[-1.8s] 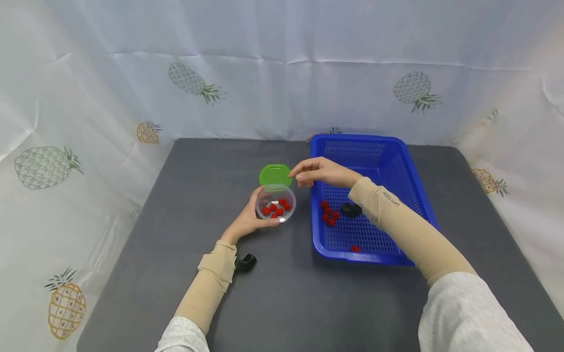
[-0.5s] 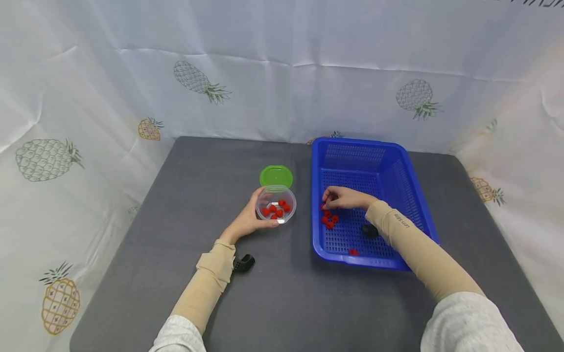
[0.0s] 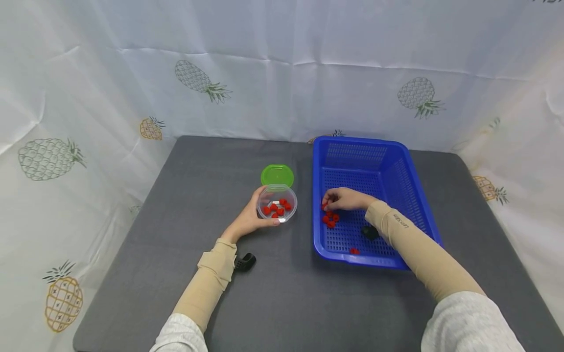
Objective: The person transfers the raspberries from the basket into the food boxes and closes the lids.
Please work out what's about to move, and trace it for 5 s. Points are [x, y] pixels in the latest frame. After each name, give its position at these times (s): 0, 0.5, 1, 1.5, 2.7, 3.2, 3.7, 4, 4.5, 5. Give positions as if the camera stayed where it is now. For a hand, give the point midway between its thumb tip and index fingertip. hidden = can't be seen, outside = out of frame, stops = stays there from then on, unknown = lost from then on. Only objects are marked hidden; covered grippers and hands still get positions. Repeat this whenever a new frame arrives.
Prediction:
red raspberry: [326, 207] [328, 205] [331, 194] [333, 185] [299, 160] [285, 166] [279, 183] [279, 187] [281, 198] [280, 205]
right hand: [326, 210] [328, 207] [331, 197] [332, 183] [297, 155] [283, 161] [276, 180] [276, 185] [276, 194] [275, 194]

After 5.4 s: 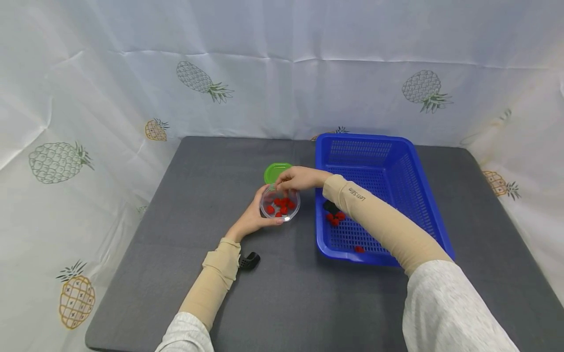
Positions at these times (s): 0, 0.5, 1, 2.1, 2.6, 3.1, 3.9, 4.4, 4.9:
red raspberry: [341, 216] [341, 216] [341, 216] [341, 216] [341, 215] [342, 210] [340, 183] [317, 173] [291, 176]
right hand: [275, 189] [280, 180] [315, 171] [345, 217] [345, 219] [345, 212] [343, 185] [319, 174] [293, 177]

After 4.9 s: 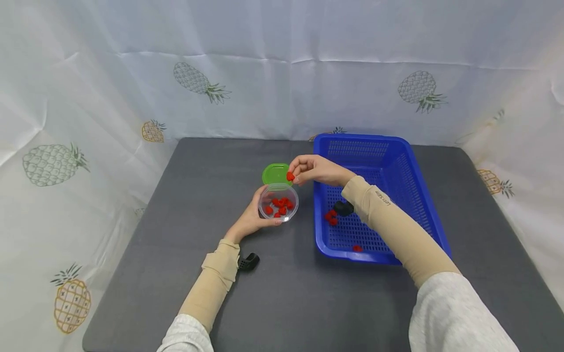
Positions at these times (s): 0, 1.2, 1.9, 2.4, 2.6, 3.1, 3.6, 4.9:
red raspberry: [290, 176] [276, 196] [276, 202] [276, 202] [276, 202] [276, 202] [276, 202] hidden
right hand: [292, 177] [277, 196] [277, 194] [275, 194] [275, 193] [286, 183] [320, 180] [334, 210]

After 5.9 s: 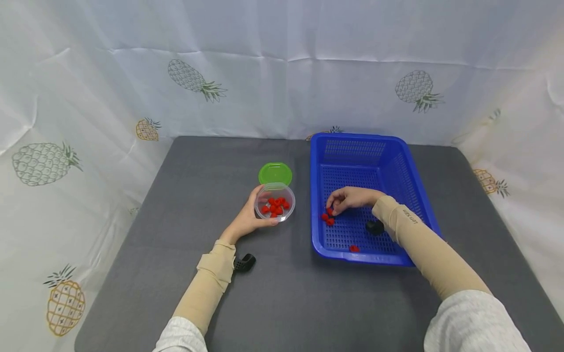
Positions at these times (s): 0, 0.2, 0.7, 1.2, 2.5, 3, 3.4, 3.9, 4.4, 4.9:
red raspberry: [330, 210] [330, 207] [331, 199] [331, 182] [283, 179] [276, 187] [275, 194] [275, 197] [274, 203] [274, 203]
right hand: [332, 213] [332, 211] [334, 199] [332, 183] [283, 180] [276, 188] [275, 195] [275, 197] [271, 193] [271, 193]

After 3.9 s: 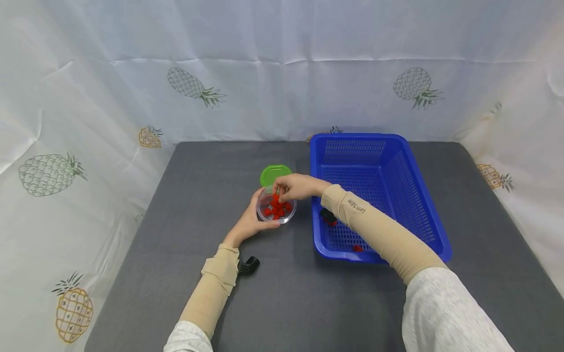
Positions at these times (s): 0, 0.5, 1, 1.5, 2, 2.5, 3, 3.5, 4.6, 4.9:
red raspberry: [334, 224] [334, 224] [334, 224] [334, 224] [334, 224] [334, 224] [333, 222] [335, 223] [334, 195] [323, 186]
right hand: [276, 199] [272, 195] [272, 195] [285, 181] [314, 190] [333, 209] [338, 223] [338, 224] [335, 197] [325, 189]

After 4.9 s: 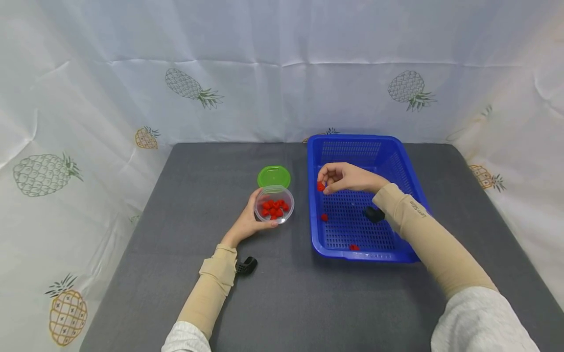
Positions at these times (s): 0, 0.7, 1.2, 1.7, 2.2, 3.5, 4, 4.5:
red raspberry: [321, 186] [285, 184] [272, 189] [272, 193] [271, 195] [273, 204] stops
right hand: [323, 189] [286, 185] [273, 190] [272, 195] [271, 195] [289, 184] [319, 189] [328, 206]

